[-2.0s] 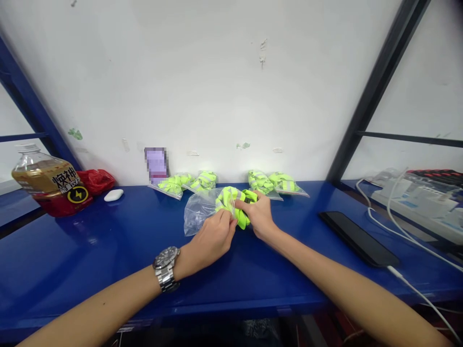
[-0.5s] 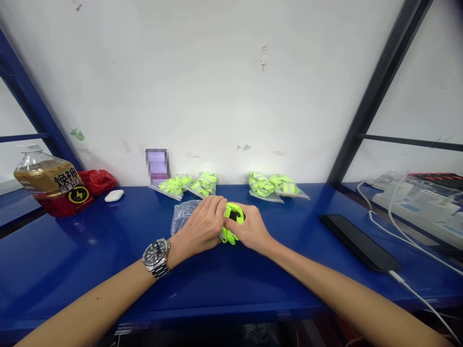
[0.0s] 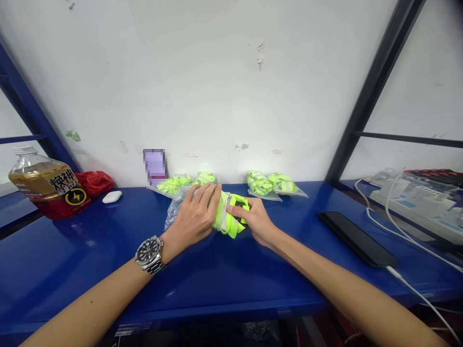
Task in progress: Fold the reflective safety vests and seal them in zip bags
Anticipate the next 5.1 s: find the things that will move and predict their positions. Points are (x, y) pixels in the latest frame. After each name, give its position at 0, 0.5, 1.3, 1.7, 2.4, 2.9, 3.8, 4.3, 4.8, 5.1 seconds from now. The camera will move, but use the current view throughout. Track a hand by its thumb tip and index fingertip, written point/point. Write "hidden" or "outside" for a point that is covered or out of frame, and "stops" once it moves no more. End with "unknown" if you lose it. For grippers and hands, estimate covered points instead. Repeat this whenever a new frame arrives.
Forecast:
neon yellow reflective vest: (230, 214) (231, 224) (230, 209) (229, 211) (231, 206) (228, 221) (219, 223) (219, 220) (215, 217) (219, 226)
clear zip bag: (187, 205) (187, 214) (209, 197) (208, 199) (208, 198) (188, 209) (196, 219) (203, 215) (204, 213) (214, 222)
left hand: (211, 213)/(224, 187) (213, 222)/(230, 203) (220, 208)/(217, 213) (220, 213)/(218, 220) (227, 221)/(231, 197) (224, 231)/(226, 203) (225, 233)/(237, 208) (216, 233)/(222, 202) (230, 233)/(238, 211) (226, 242)/(235, 213)
right hand: (226, 209)/(228, 209) (222, 220)/(229, 223) (230, 217)/(223, 206) (231, 220)/(222, 208) (230, 210)/(232, 208) (240, 231)/(230, 218) (224, 215)/(227, 220) (221, 232)/(222, 219) (224, 223)/(235, 215) (230, 231)/(221, 202)

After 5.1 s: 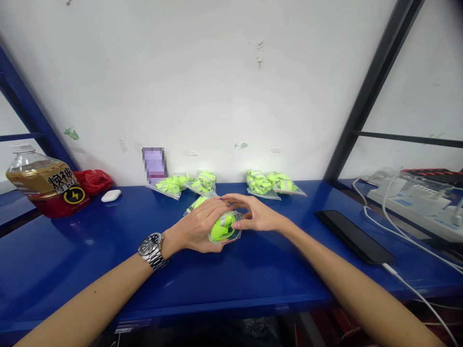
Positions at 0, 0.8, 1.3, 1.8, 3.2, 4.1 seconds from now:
neon yellow reflective vest: (219, 224) (217, 221) (224, 203) (222, 200) (221, 207) (225, 207)
clear zip bag: (213, 220) (213, 218) (224, 205) (222, 201) (221, 205) (225, 206)
left hand: (225, 239)/(234, 210) (232, 237)/(243, 218) (212, 211)/(212, 206) (204, 195)/(207, 194) (203, 178)/(203, 180) (206, 184)/(204, 187)
right hand: (230, 228)/(221, 200) (232, 216)/(234, 219) (239, 199)/(239, 195) (244, 195)/(240, 189) (245, 181)/(249, 182) (247, 179)/(245, 181)

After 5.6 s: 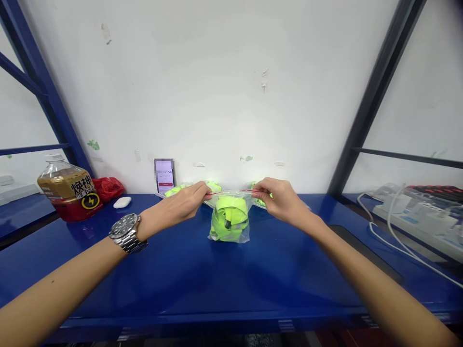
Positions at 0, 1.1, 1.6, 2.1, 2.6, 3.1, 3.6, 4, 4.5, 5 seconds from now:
neon yellow reflective vest: (230, 218) (231, 218) (230, 224) (230, 224) (231, 226) (230, 226) (231, 228) (231, 229) (230, 232) (229, 234)
clear zip bag: (230, 217) (231, 217) (230, 224) (230, 223) (231, 225) (230, 226) (231, 228) (231, 229) (230, 232) (229, 234)
left hand: (207, 197)/(208, 200) (209, 197)/(206, 200) (210, 197)/(209, 201) (212, 200)/(209, 204) (216, 203)/(213, 205) (216, 204)/(213, 207) (221, 206)/(218, 209) (222, 209)/(219, 211) (224, 209)/(221, 214) (218, 209)/(222, 214)
right hand: (255, 192)/(255, 198) (257, 194)/(259, 197) (255, 199)/(255, 201) (250, 199)/(251, 202) (246, 201)/(247, 202) (246, 203)/(246, 206) (241, 204)/(242, 208) (243, 207)/(244, 211) (236, 209)/(240, 214) (243, 209)/(239, 213)

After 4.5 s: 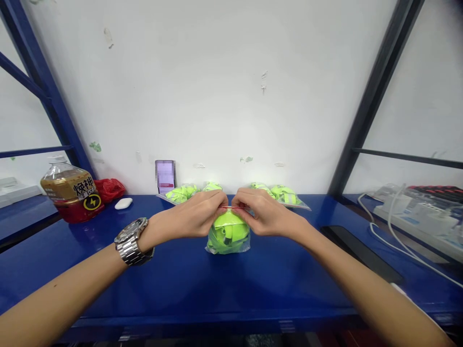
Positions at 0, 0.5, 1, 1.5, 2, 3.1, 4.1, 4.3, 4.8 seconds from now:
neon yellow reflective vest: (229, 232) (229, 234) (232, 230) (233, 230) (233, 200) stops
clear zip bag: (229, 232) (229, 234) (232, 230) (232, 230) (232, 202) stops
neon yellow reflective vest: (260, 187) (260, 187) (260, 187) (260, 187) (260, 187) (255, 178) (223, 212) stops
clear zip bag: (260, 187) (260, 187) (260, 187) (260, 187) (260, 187) (259, 178) (224, 224) stops
left hand: (224, 210)/(221, 215) (218, 210)/(221, 215) (206, 204)/(205, 211) (220, 204)/(217, 209) (218, 218)/(212, 220) (219, 232)/(215, 234) (221, 227)/(217, 235) (223, 230)/(218, 236) (220, 234)/(217, 244)
right hand: (236, 210)/(239, 215) (243, 210)/(238, 213) (261, 208)/(256, 212) (232, 240)/(229, 207) (237, 215)/(231, 199) (285, 171)/(281, 167) (224, 229)/(224, 232) (225, 229)/(224, 233) (225, 235)/(225, 239)

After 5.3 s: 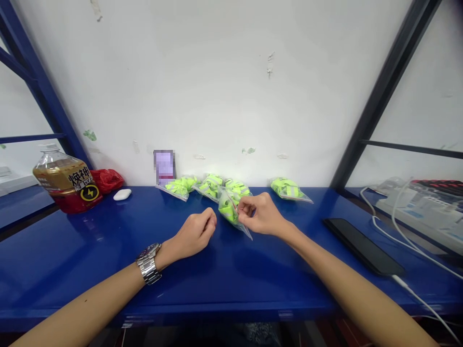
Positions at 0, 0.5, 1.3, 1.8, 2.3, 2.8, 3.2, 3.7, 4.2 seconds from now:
neon yellow reflective vest: (229, 207) (227, 205) (226, 208) (226, 216) (229, 210) (233, 210) (230, 215) (222, 216) (213, 214)
clear zip bag: (233, 212) (227, 215) (222, 210) (220, 223) (224, 214) (230, 210) (229, 216) (262, 199) (264, 211)
left hand: (216, 219)/(216, 227) (223, 224)/(218, 232) (203, 211)/(197, 216) (207, 205)/(206, 202) (205, 205)/(192, 214) (214, 208)/(224, 206) (221, 222)/(223, 210) (206, 220)/(210, 209) (192, 202)/(194, 194)
right hand: (242, 216)/(243, 220) (233, 227)/(233, 230) (242, 208)/(241, 213) (245, 194)/(243, 193) (247, 191)/(254, 203) (258, 189)/(262, 200) (252, 191)/(255, 200) (283, 174)/(277, 180) (258, 191)/(268, 184)

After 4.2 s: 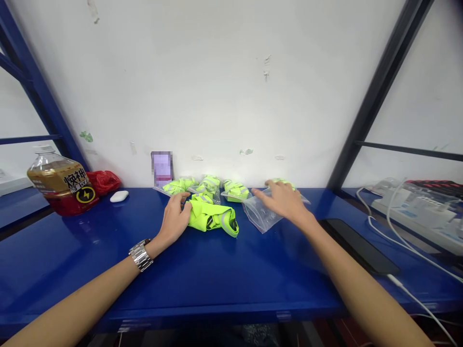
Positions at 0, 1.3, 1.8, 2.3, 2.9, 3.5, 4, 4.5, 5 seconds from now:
neon yellow reflective vest: (211, 215) (214, 220) (212, 208) (208, 209) (212, 210) (221, 209) (235, 206) (270, 144) (235, 205)
clear zip bag: (262, 212) (260, 191) (267, 197) stops
left hand: (190, 204)/(191, 195) (215, 231)/(217, 204) (207, 211)/(208, 203) (199, 196)/(199, 190) (204, 198)/(199, 189) (209, 201)/(211, 203) (227, 214)/(221, 186) (226, 202)/(231, 193) (208, 166)/(213, 166)
right hand: (255, 192)/(265, 185) (264, 205)/(255, 188) (233, 217)/(224, 199) (233, 207)/(237, 210) (234, 201)/(228, 197) (252, 179)/(252, 185) (255, 156)/(247, 157) (321, 72)/(308, 67) (255, 188)/(254, 188)

